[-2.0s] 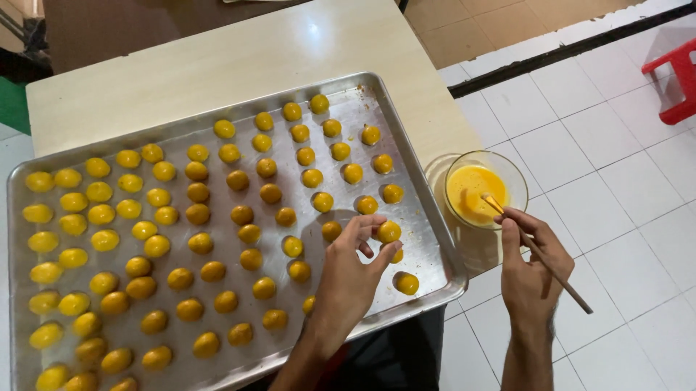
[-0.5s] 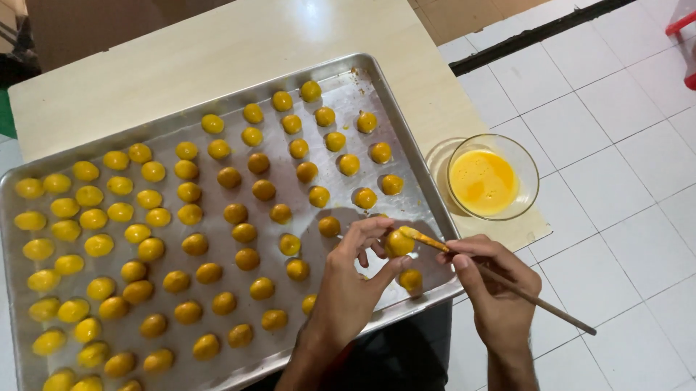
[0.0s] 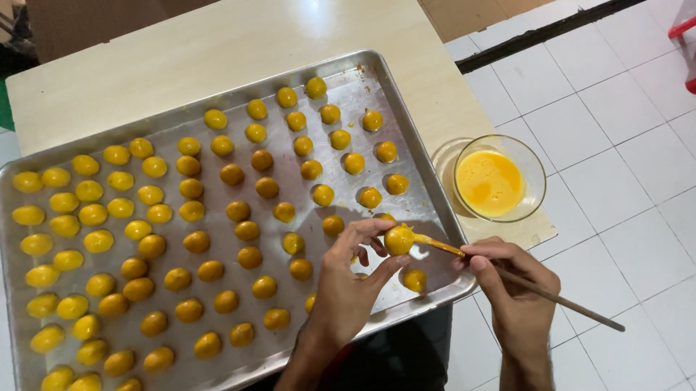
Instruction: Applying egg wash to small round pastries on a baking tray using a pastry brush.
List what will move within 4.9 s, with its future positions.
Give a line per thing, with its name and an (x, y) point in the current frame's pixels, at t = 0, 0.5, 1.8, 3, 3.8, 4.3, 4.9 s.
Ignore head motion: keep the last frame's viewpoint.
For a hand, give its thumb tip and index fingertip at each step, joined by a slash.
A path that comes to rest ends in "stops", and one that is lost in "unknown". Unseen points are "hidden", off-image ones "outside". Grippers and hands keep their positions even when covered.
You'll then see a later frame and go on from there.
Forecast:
wooden-handled pastry brush: (513, 279) (512, 276) (484, 286) (492, 272) (486, 277) (487, 290) (483, 271)
small round yellow pastry: (399, 240) (395, 232) (387, 222) (391, 214) (392, 214) (392, 216) (393, 204)
left hand: (409, 258)/(394, 227) (406, 249)/(388, 219) (391, 234)/(382, 210) (396, 226)/(383, 205) (395, 227)/(384, 207) (394, 231)/(383, 208) (395, 218)/(384, 197)
right hand: (473, 257)/(465, 251) (468, 251)/(459, 245) (447, 258)/(441, 247) (452, 245)/(448, 234) (443, 254)/(439, 237) (448, 263)/(448, 249) (442, 246)/(444, 228)

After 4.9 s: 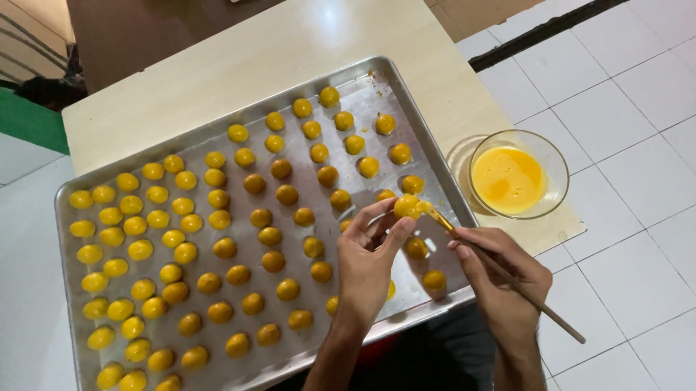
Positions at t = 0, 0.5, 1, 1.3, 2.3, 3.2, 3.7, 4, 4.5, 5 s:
wooden-handled pastry brush: (501, 273) (498, 275) (485, 292) (492, 293) (502, 283) (506, 272) (515, 276) (519, 273) (514, 277) (539, 271)
small round yellow pastry: (408, 207) (407, 207) (405, 216) (407, 210) (414, 205) (420, 202) stops
left hand: (410, 221)/(399, 201) (410, 221)/(397, 200) (407, 228)/(399, 207) (409, 223)/(400, 202) (414, 216)/(406, 199) (417, 209)/(412, 198) (419, 210)/(417, 201) (420, 209)/(416, 202) (421, 212)/(417, 205) (417, 207)/(412, 204)
right hand: (459, 248)/(460, 231) (456, 249)/(458, 229) (455, 260)/(458, 243) (456, 270)/(456, 252) (462, 257)/(461, 244) (469, 245)/(471, 229) (479, 248)/(479, 236) (480, 244)/(486, 225) (477, 248)/(476, 237) (508, 241)/(500, 230)

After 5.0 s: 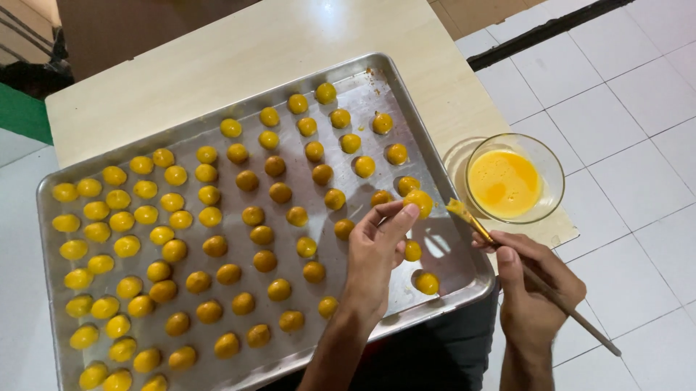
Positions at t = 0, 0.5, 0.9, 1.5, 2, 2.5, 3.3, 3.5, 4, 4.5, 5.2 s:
wooden-handled pastry brush: (534, 277) (531, 285) (524, 289) (506, 299) (510, 296) (512, 296) (532, 299) (542, 288) (531, 299) (546, 301) (535, 286)
small round yellow pastry: (418, 204) (423, 209) (423, 208) (422, 208) (421, 209) (423, 208) (431, 201) (435, 202) (435, 201) stops
left hand: (413, 209)/(409, 206) (416, 213)/(405, 217) (417, 213)/(406, 215) (421, 214)/(417, 200) (419, 217)/(414, 207) (419, 214)/(418, 208) (427, 207)/(425, 201) (430, 208)/(429, 202) (432, 210)/(424, 202) (428, 207)/(423, 201) (434, 202)/(424, 199)
right hand: (504, 246)/(496, 234) (501, 251)/(485, 246) (487, 256)/(476, 250) (469, 265)/(466, 251) (474, 261)/(472, 246) (471, 256)/(469, 243) (487, 257)/(484, 241) (510, 248)/(503, 235) (486, 253)/(488, 236) (493, 256)/(491, 238) (487, 250)/(485, 234)

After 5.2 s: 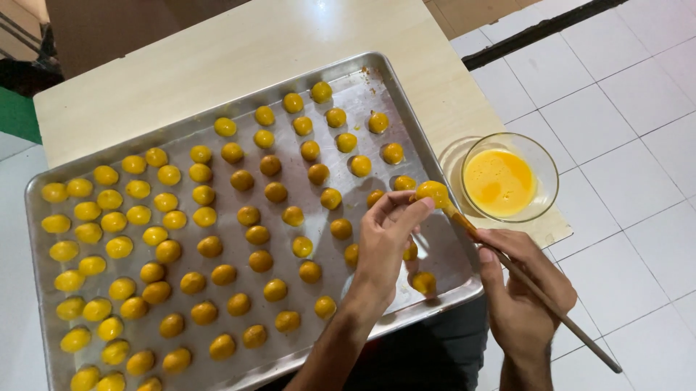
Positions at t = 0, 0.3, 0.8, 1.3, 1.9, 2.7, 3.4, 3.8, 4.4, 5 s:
wooden-handled pastry brush: (530, 285) (532, 287) (537, 289) (535, 287) (542, 280) (547, 280) (560, 263) (557, 282) (524, 290) (539, 286)
small round yellow pastry: (432, 195) (432, 199) (431, 202) (435, 204) (425, 208) (424, 220) (425, 221) (421, 218) (425, 212) (430, 211)
left hand: (430, 202)/(419, 198) (432, 202)/(419, 204) (429, 209)/(422, 198) (432, 206)/(428, 198) (419, 206)/(424, 206) (418, 216)/(420, 219) (420, 222)/(416, 219) (414, 216)/(414, 218) (414, 209)/(422, 213) (426, 214)/(427, 211)
right hand: (482, 249)/(480, 233) (486, 251)/(483, 235) (490, 251)/(489, 236) (491, 252)/(490, 236) (499, 246)/(494, 232) (496, 252)/(486, 244) (513, 234)/(497, 229) (503, 245)/(496, 237) (474, 257)/(472, 247) (493, 248)/(491, 236)

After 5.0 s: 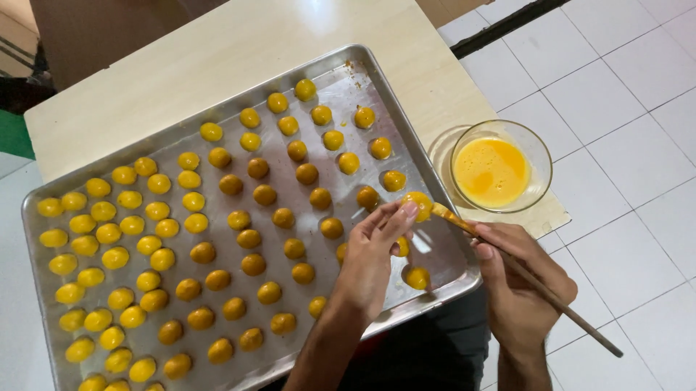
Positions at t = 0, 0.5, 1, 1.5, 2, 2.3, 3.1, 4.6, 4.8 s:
wooden-handled pastry brush: (527, 279) (526, 276) (546, 256) (538, 246) (550, 223) (538, 198) (530, 195) (565, 202) (572, 202)
small round yellow pastry: (416, 206) (415, 210) (418, 224) (409, 232) (356, 116) (344, 91) (356, 96) (347, 89) (347, 89)
left hand: (412, 209)/(415, 206) (407, 210)/(415, 213) (424, 239)/(409, 224) (416, 249)/(402, 230) (361, 127)/(348, 121) (350, 100)/(321, 84) (364, 92)/(346, 75) (340, 224)/(350, 204) (343, 213)/(355, 183)
right hand: (480, 242)/(478, 230) (480, 243)/(476, 230) (498, 229)/(484, 224) (477, 224)/(469, 231) (502, 198)/(492, 203) (507, 178)/(499, 188) (509, 174)/(505, 179) (525, 181)/(525, 175) (529, 182)/(530, 175)

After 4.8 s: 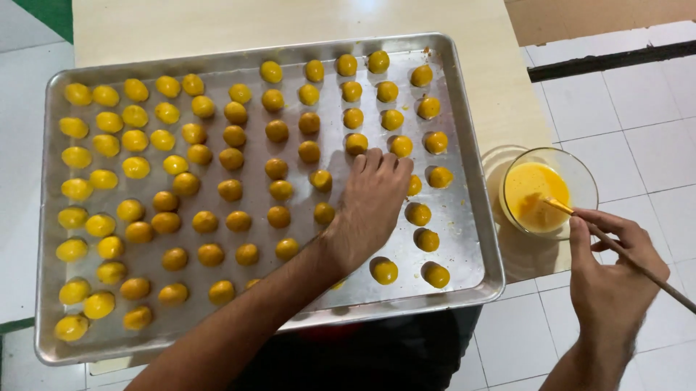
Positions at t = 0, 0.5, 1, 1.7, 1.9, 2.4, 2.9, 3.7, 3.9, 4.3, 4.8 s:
wooden-handled pastry brush: (618, 249) (619, 253) (621, 249) (626, 248) (620, 246) (620, 244) (622, 249) (620, 249) (618, 247) (623, 255) (638, 264)
left hand: (380, 196)/(402, 171) (398, 200)/(415, 173) (392, 171)/(398, 147) (382, 211)/(382, 198) (396, 204)/(388, 194) (392, 198)/(388, 196) (454, 208)/(463, 201) (459, 210)/(464, 197) (454, 199)/(459, 199) (463, 199)/(476, 204) (471, 200)/(467, 212)
right hand: (579, 219)/(582, 212) (575, 220)/(581, 213) (580, 217)/(587, 210) (579, 218)/(584, 213) (577, 220)/(581, 215) (575, 218)/(579, 212) (575, 217)/(580, 210) (574, 218)/(581, 210) (574, 217)/(580, 211) (575, 221)/(579, 214) (596, 220)/(599, 218)

